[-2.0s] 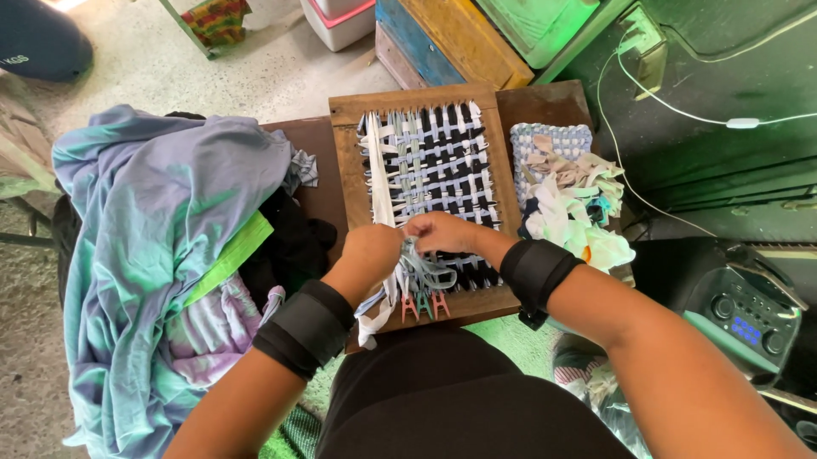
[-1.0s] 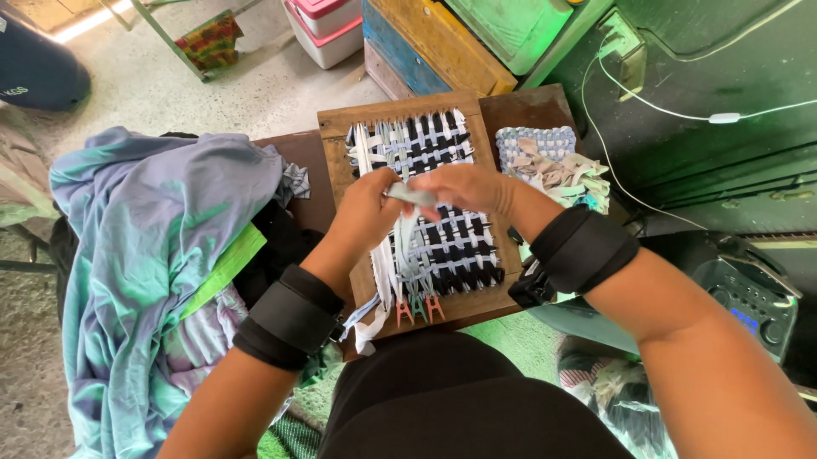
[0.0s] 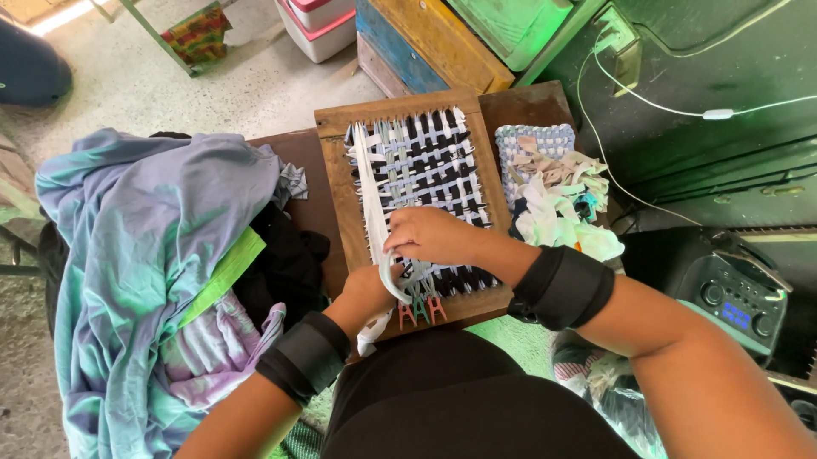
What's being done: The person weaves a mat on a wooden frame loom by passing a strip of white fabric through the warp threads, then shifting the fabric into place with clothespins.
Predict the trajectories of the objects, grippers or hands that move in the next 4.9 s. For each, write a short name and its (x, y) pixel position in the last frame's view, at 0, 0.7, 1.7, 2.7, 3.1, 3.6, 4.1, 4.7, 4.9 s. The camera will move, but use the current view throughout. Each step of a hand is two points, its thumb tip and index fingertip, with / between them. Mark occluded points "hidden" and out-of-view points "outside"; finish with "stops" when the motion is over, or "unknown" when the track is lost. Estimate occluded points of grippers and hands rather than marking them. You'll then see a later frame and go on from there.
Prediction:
pale gray-blue fabric strips: (396, 278) (416, 281) (415, 280) (411, 278) (414, 283) (415, 280) (415, 280) (415, 267) (418, 275)
left hand: (400, 292)/(394, 283) (390, 297)/(396, 276) (391, 288)/(397, 280) (392, 296)/(396, 286) (389, 292)/(394, 285) (393, 287)/(397, 280) (394, 289)/(397, 277) (412, 281)/(398, 279) (404, 290)/(396, 280)
right hand: (401, 257)/(387, 254) (409, 257)/(406, 256) (409, 261)/(405, 256) (405, 257)/(407, 252) (406, 267)/(403, 256) (409, 262)/(401, 261) (412, 259)/(407, 258) (393, 235)/(396, 231) (411, 261)/(401, 256)

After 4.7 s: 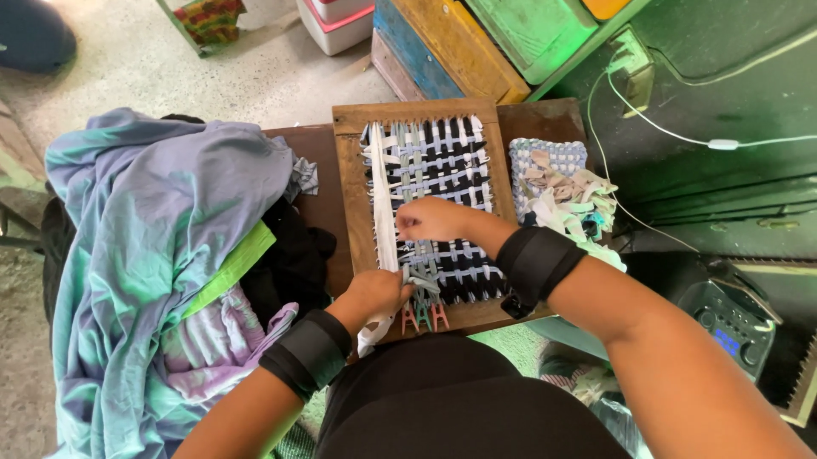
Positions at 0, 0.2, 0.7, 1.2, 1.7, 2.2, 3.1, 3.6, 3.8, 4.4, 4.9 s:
pale gray-blue fabric strips: (417, 274) (420, 282) (416, 284) (417, 283) (415, 262) (406, 230) (409, 263) (410, 257) (410, 250) (406, 262) (407, 262)
left hand: (414, 288)/(399, 285) (404, 297)/(397, 285) (395, 296)/(397, 273) (410, 298)/(398, 278) (394, 282)/(395, 272) (387, 284)/(391, 278) (388, 296)/(417, 286) (385, 279)/(394, 268) (384, 280)/(395, 269) (401, 255)/(391, 253) (389, 263)/(385, 268)
right hand: (398, 240)/(402, 236) (414, 267)/(403, 261) (413, 264)/(396, 263) (415, 262)/(411, 257) (398, 229)/(398, 222) (398, 178)/(399, 173) (400, 239)/(406, 233) (409, 236)/(409, 225) (412, 221)/(411, 215) (409, 262)/(409, 250) (405, 239)/(398, 235)

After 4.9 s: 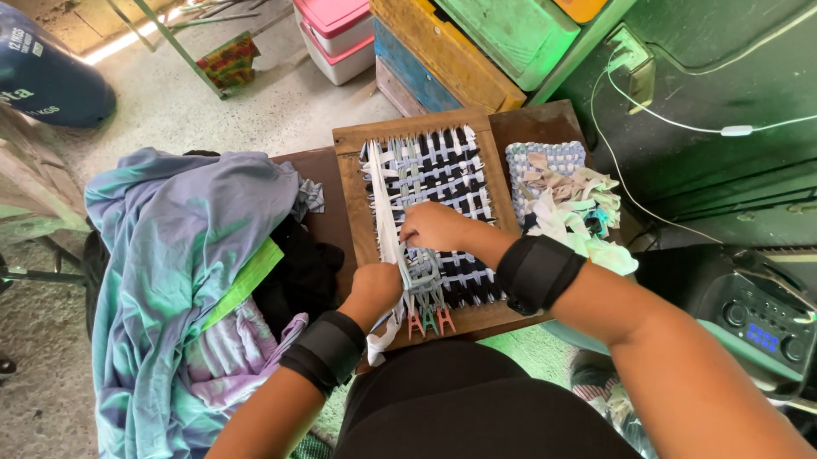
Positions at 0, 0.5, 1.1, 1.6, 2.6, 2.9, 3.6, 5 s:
pale gray-blue fabric strips: (414, 269) (417, 281) (420, 283) (419, 278) (411, 219) (408, 258) (395, 249) (410, 263)
left hand: (398, 272)/(395, 277) (394, 290)/(395, 289) (394, 292)/(396, 285) (400, 293)/(398, 275) (404, 286)/(419, 271) (404, 274)/(397, 253) (398, 255)/(398, 248) (393, 268)/(395, 267)
right hand: (409, 246)/(402, 243) (410, 261)/(414, 253) (414, 251)/(415, 251) (408, 252)/(407, 247) (411, 160)/(411, 160) (416, 248)/(413, 245) (396, 231)/(392, 223) (405, 235)/(406, 236)

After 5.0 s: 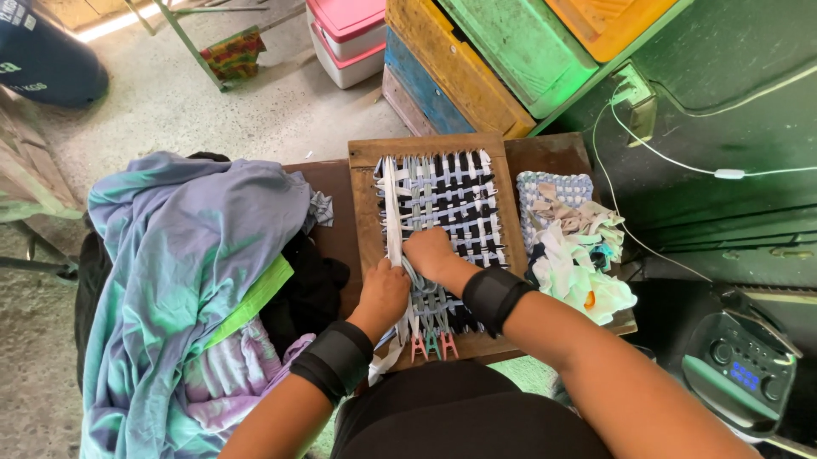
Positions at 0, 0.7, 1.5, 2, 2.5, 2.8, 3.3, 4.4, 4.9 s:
pale gray-blue fabric strips: (419, 280) (424, 273) (426, 211) (429, 274) (425, 256) (416, 250) (417, 256) (423, 216) (426, 218)
left hand: (402, 286)/(403, 285) (404, 290)/(408, 284) (409, 273)/(399, 239) (416, 271)/(411, 241) (407, 267)/(407, 246) (406, 267)/(402, 263) (404, 272)/(402, 261) (404, 269)/(421, 237) (409, 271)/(407, 242)
right hand: (415, 252)/(415, 253) (414, 254)/(415, 245) (425, 151)/(429, 156) (444, 276)/(442, 274) (425, 245)/(420, 239) (413, 244)/(410, 236) (412, 233)/(416, 233) (422, 184)/(423, 183) (444, 199)/(439, 200)

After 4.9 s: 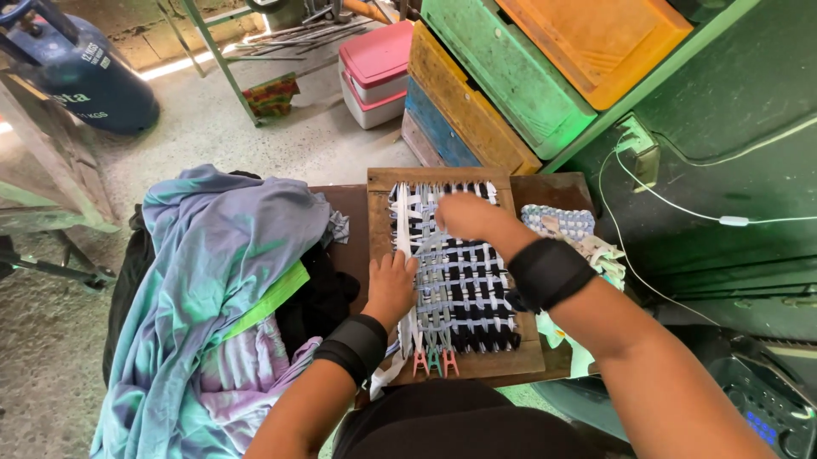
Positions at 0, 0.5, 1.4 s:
pale gray-blue fabric strips: (431, 242) (424, 269) (415, 253)
left hand: (412, 292)/(412, 264) (409, 296)/(411, 243) (412, 294)/(409, 262)
right hand: (450, 226)/(445, 226) (441, 296)/(437, 290) (416, 247)/(415, 238)

